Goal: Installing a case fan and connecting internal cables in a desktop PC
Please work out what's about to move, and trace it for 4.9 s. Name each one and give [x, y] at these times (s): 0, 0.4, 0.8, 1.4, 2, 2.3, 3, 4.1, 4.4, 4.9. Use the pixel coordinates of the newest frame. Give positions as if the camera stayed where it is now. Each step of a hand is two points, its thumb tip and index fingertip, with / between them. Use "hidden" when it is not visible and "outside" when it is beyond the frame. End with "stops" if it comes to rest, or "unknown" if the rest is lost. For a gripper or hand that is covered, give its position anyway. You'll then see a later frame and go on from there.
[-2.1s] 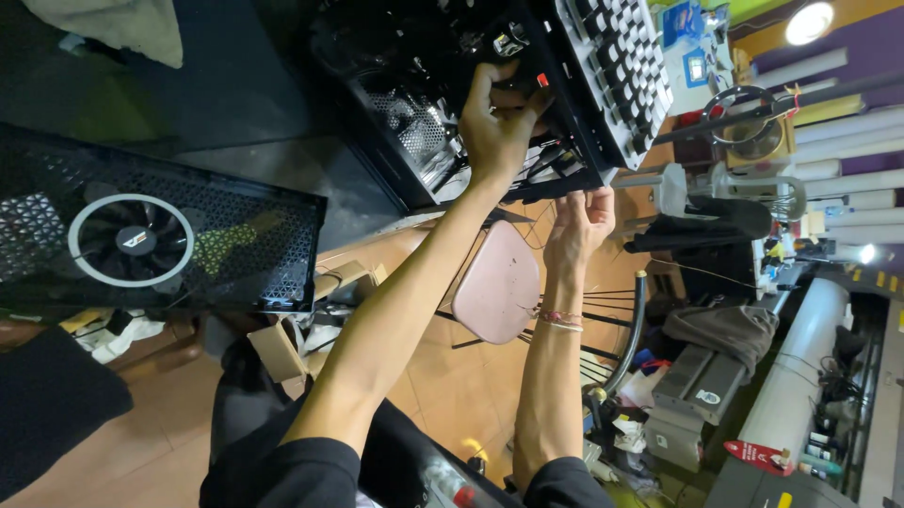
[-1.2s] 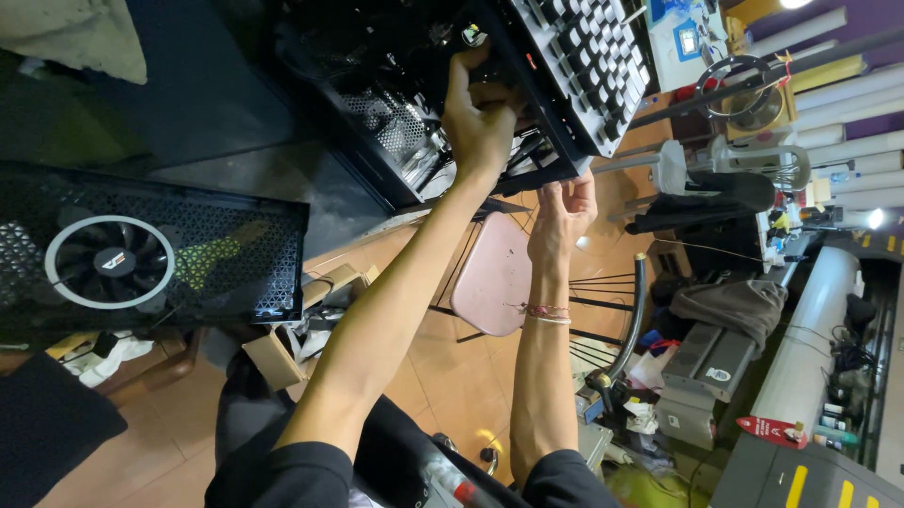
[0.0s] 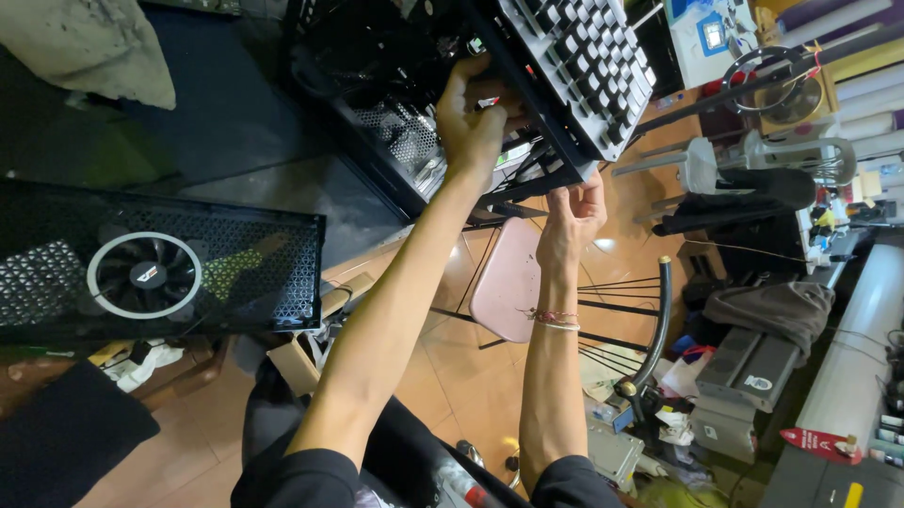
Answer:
slim grey precision screwdriver: hidden [483, 101] [457, 129] [483, 161] [541, 220] [608, 279] [639, 283] [599, 171] [557, 165] [536, 148]
left hand: [500, 118]/[491, 60] [490, 92]/[458, 67] [449, 115]/[413, 95] [474, 139]/[435, 117] [541, 205]/[504, 186] [639, 300]/[624, 306] [631, 298]/[630, 302] [620, 173]/[619, 177] [612, 158]/[609, 161] [601, 159]/[598, 159]
right hand: [556, 179]/[567, 190] [557, 181]/[568, 190] [557, 182]/[563, 190] [546, 188]/[547, 186] [575, 241]/[574, 237] [618, 272]/[587, 261] [645, 276]/[629, 270] [599, 170]/[596, 158] [561, 172]/[558, 155] [540, 158]/[531, 148]

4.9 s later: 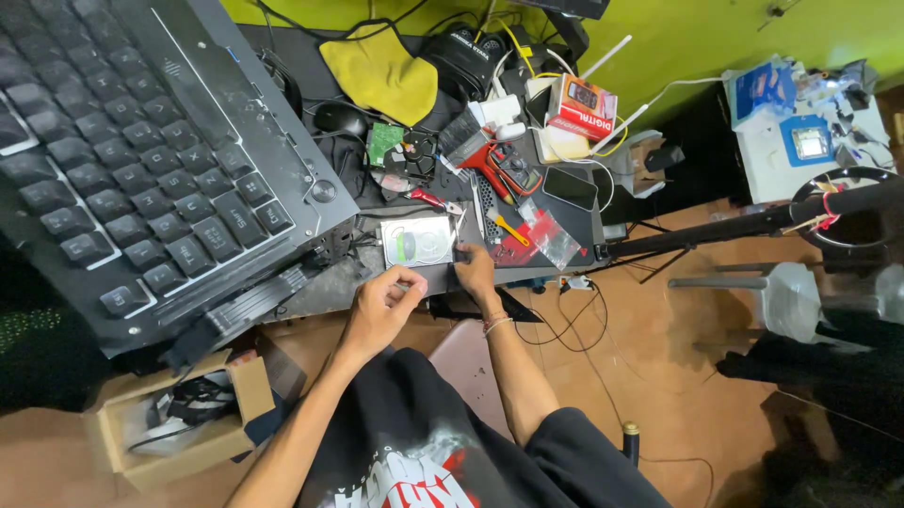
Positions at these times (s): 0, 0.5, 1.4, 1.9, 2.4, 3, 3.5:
left hand: [422, 289]/[424, 288] [417, 290]/[421, 291] [318, 299]/[295, 240] [251, 216]/[157, 110] [274, 200]/[165, 106] [193, 141]/[61, 24] [161, 111]/[50, 5]
right hand: [461, 261]/[456, 247] [441, 251]/[440, 242] [383, 239]/[351, 216] [251, 211]/[207, 192] [259, 199]/[206, 137] [254, 183]/[209, 121] [165, 39]/[149, 19]

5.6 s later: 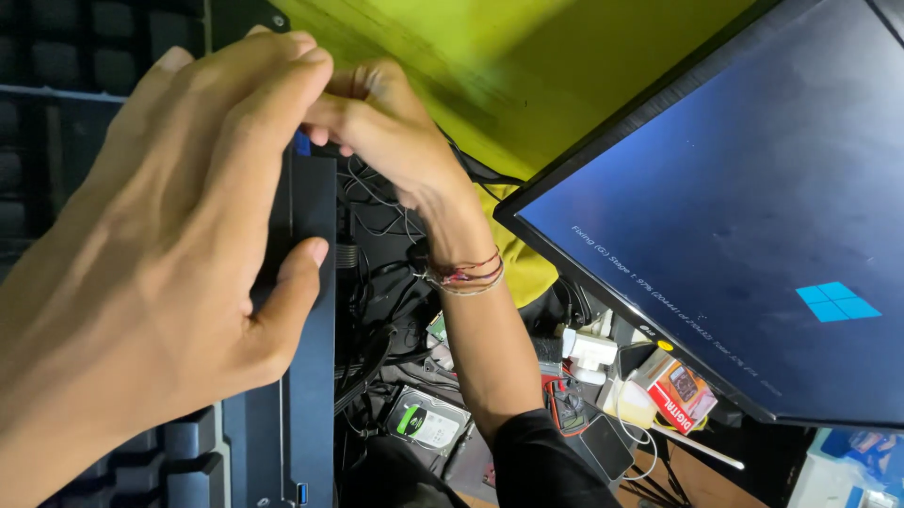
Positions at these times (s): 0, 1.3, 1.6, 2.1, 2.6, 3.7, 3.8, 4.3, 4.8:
left hand: [299, 239]/[313, 54] [299, 246]/[287, 78] [208, 260]/[141, 106] [98, 465]/outside outside outside outside outside outside
right hand: [292, 109]/[312, 138] [313, 94]/[299, 102] [316, 127]/[308, 110] outside/[58, 392] outside outside outside outside outside

